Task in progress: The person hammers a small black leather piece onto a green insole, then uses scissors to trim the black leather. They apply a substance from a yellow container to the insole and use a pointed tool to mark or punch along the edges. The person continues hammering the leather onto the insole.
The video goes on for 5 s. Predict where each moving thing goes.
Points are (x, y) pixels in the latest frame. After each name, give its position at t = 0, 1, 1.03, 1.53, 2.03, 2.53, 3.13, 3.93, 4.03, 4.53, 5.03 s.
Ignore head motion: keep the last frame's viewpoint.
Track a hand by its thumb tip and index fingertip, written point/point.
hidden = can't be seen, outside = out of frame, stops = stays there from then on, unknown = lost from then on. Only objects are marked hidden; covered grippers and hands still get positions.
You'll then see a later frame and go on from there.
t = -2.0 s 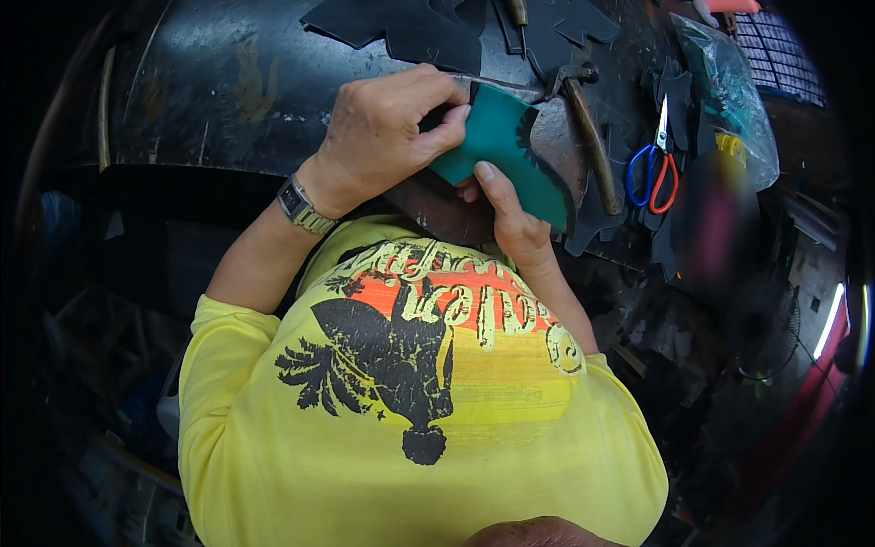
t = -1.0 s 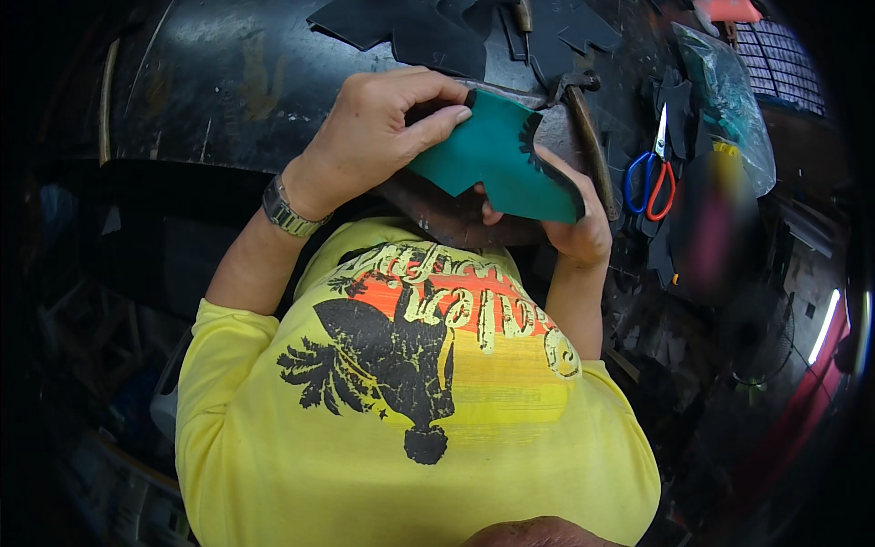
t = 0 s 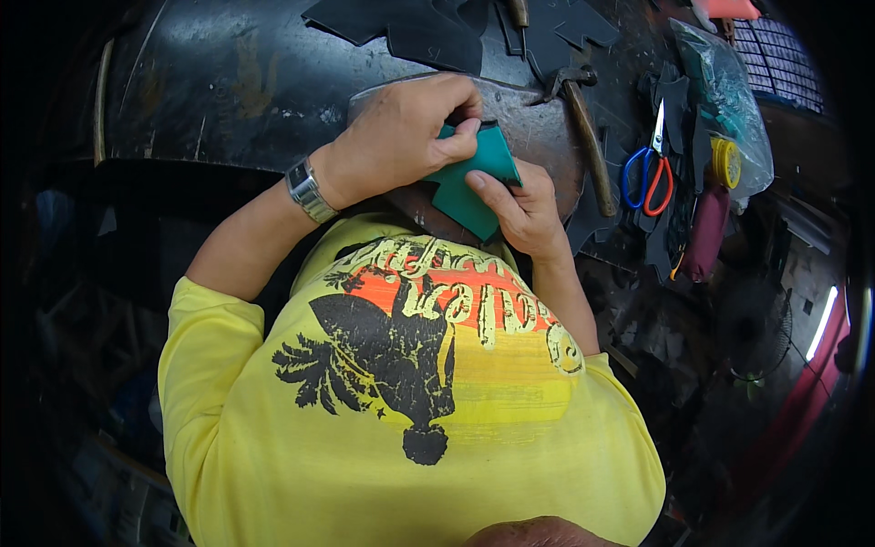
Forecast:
green insole with black leather backing: (469, 171) (448, 180) (448, 179) (436, 179) (480, 166) (465, 143) (458, 144) (469, 137) (470, 136) (467, 130) (499, 105)
left hand: (472, 128)/(467, 116) (467, 138)/(458, 145) (465, 140)/(457, 146) (438, 80)/(455, 112) (462, 158)/(469, 142) (471, 116)/(478, 92) (455, 176)/(465, 126) (451, 184)/(462, 162) (446, 185)/(467, 161) (399, 235)/(469, 149) (403, 120)/(431, 0)
right hand: (471, 181)/(462, 173) (471, 193)/(459, 188) (473, 191)/(459, 186) (481, 196)/(459, 188) (507, 144)/(508, 132) (507, 136)/(496, 152) (494, 173)/(488, 144) (499, 177)/(511, 157) (501, 177)/(511, 158) (458, 211)/(484, 153) (560, 147)/(557, 142)

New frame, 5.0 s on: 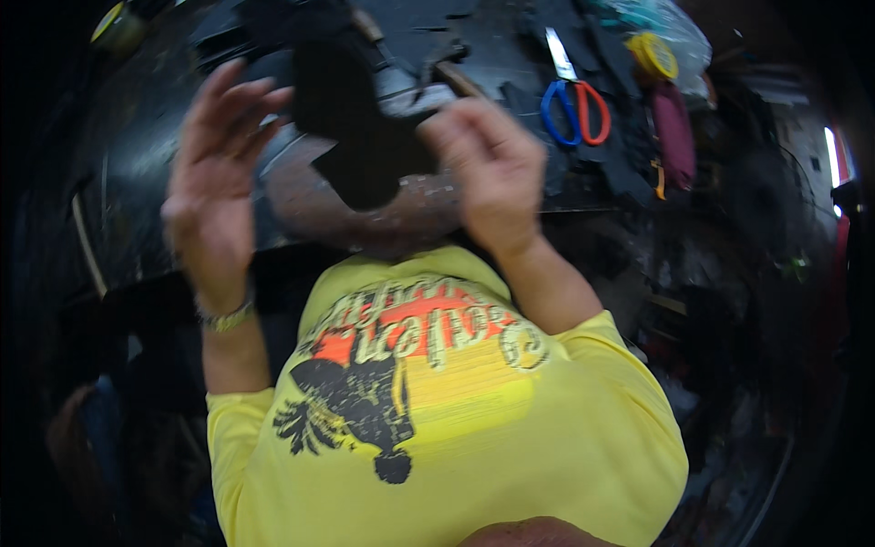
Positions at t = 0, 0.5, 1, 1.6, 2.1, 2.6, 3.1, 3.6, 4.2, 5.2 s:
green insole with black leather backing: (353, 123) (361, 134) (366, 148) (358, 146) (297, 119) (361, 124) (330, 118) stops
scissors with red and blue handles: (570, 89) (570, 89) (570, 89) (570, 89) (570, 89) (571, 83) (466, 204) (444, 211) stops
left hand: (240, 187)/(236, 87) (361, 153)/(365, 135) (372, 175)/(382, 156) (377, 183)/(378, 150) (321, 155)/(320, 133) (388, 166)/(383, 135) (350, 142)/(350, 119) stops
right hand: (424, 126)/(425, 124) (415, 149)/(412, 113) (411, 151)/(423, 92) (406, 154)/(407, 104) (518, 112)/(523, 91) (572, 109)/(585, 71) (483, 222)/(436, 201) (451, 236)/(419, 216) (445, 256)/(419, 211) (443, 251)/(420, 218)

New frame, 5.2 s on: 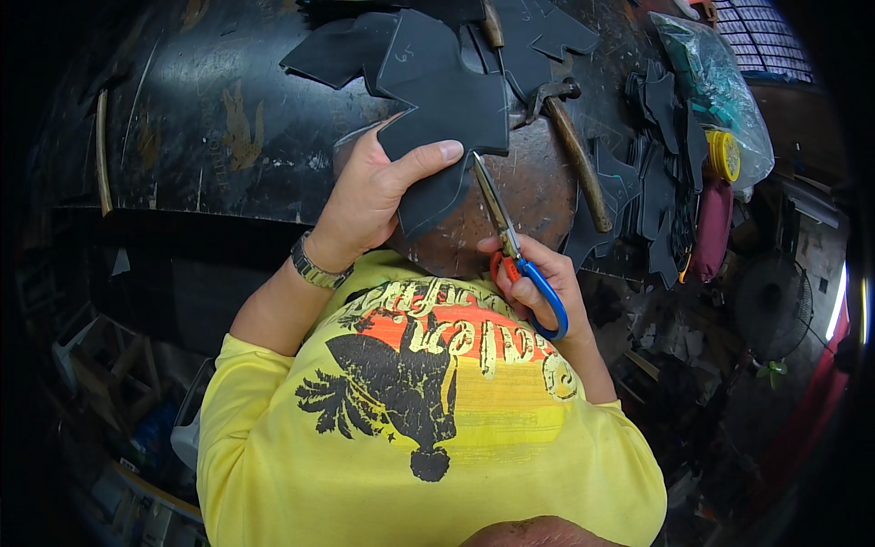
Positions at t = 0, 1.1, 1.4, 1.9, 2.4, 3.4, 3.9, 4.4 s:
left hand: (452, 146)/(459, 124) (454, 167)/(463, 131) (452, 165)/(460, 127) (449, 166)/(461, 131) (448, 160)/(459, 134) stops
right hand: (503, 287)/(483, 242) (540, 287)/(478, 255) (532, 285)/(474, 252) (544, 283)/(472, 255) (539, 282)/(469, 255) (508, 291)/(474, 254) (500, 287)/(474, 257) (507, 290)/(477, 259)

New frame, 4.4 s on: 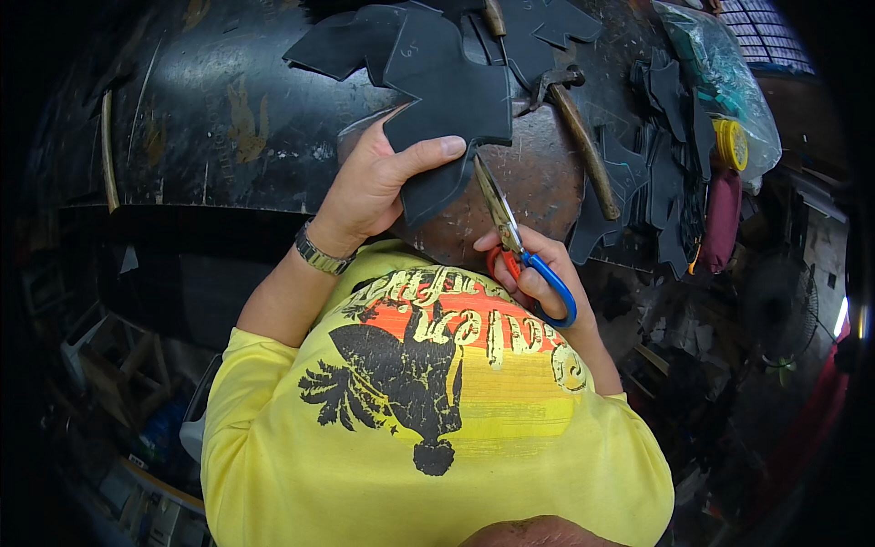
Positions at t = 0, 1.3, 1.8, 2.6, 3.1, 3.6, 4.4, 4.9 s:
green insole with black leather backing: (443, 105) (474, 140) (480, 151) (451, 126) (453, 117) stops
scissors with red and blue handles: (517, 250) (597, 186) (586, 166) (552, 257) (534, 260) (531, 255) (527, 253) (523, 254)
left hand: (453, 144)/(459, 113) (484, 179)/(494, 151) (484, 190)/(497, 168) (465, 159)/(474, 133) (465, 157)/(469, 124) stops
right hand: (513, 277)/(483, 247) (539, 210)/(565, 158) (535, 194)/(547, 142) (561, 288)/(515, 249) (538, 287)/(501, 253) (517, 279)/(499, 252) (513, 276)/(495, 251) (514, 280)/(490, 253)

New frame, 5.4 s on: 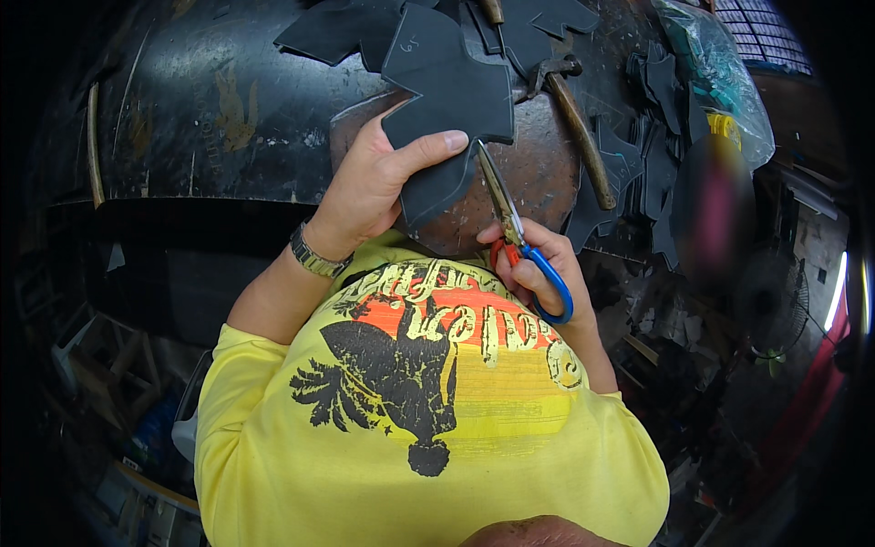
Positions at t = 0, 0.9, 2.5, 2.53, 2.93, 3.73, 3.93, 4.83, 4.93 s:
green insole with black leather backing: (444, 100) (448, 103) (454, 115) (456, 115) (412, 51) (461, 156) (452, 145) (448, 132) (448, 132)
scissors with red and blue handles: (518, 241) (518, 244) (515, 251) (516, 251) (546, 231) (624, 136) stops
yellow lidded jar: (722, 130) (722, 130) (722, 130) (722, 130) (722, 130) (727, 133) (714, 129) (730, 112) (704, 126)
left hand: (457, 139)/(461, 107) (457, 142)/(463, 109) (453, 146)/(465, 126) (453, 146)/(465, 126) (412, 92)/(413, 57) (404, 192)/(435, 134) (408, 179)/(427, 125) (424, 167)/(421, 98) (434, 207)/(419, 78)
right hand: (505, 266)/(484, 240) (523, 265)/(485, 245) (501, 282)/(482, 252) (500, 284)/(483, 253) (525, 271)/(542, 214) (710, 110)/(733, 113) (702, 107)/(733, 113) (728, 123)/(777, 88) (639, 148)/(705, 45)

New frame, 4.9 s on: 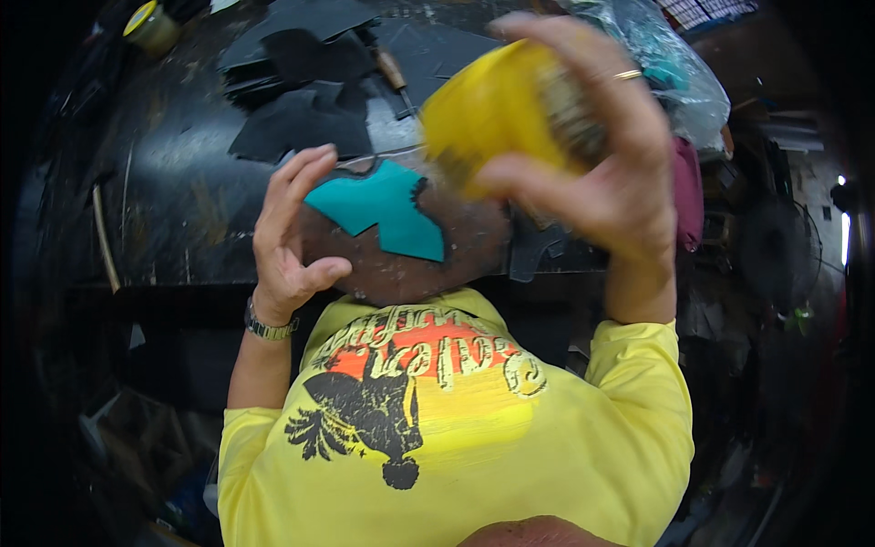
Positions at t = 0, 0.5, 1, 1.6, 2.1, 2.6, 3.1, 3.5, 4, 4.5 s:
yellow lidded jar: (509, 120) (293, 344) (318, 340) (335, 361) (346, 369) (345, 366) (333, 346) (192, 213) (196, 211) (198, 207)
left hand: (355, 268)/(328, 165) (295, 376)/(335, 284) (337, 379)/(367, 320) (357, 396)/(396, 327) (370, 405)/(397, 338) (351, 412)/(401, 330) (320, 394)/(363, 282) (254, 222)/(176, 191) (276, 208)/(193, 180) (270, 198)/(188, 167)
right hand: (504, 166)/(515, 34) (269, 344)/(282, 296) (317, 328)/(342, 311) (336, 360)/(361, 351) (343, 376)/(379, 377) (350, 389)/(384, 396) (328, 324)/(312, 254) (306, 234)/(281, 182) (201, 222)/(188, 158) (155, 231)/(171, 157)

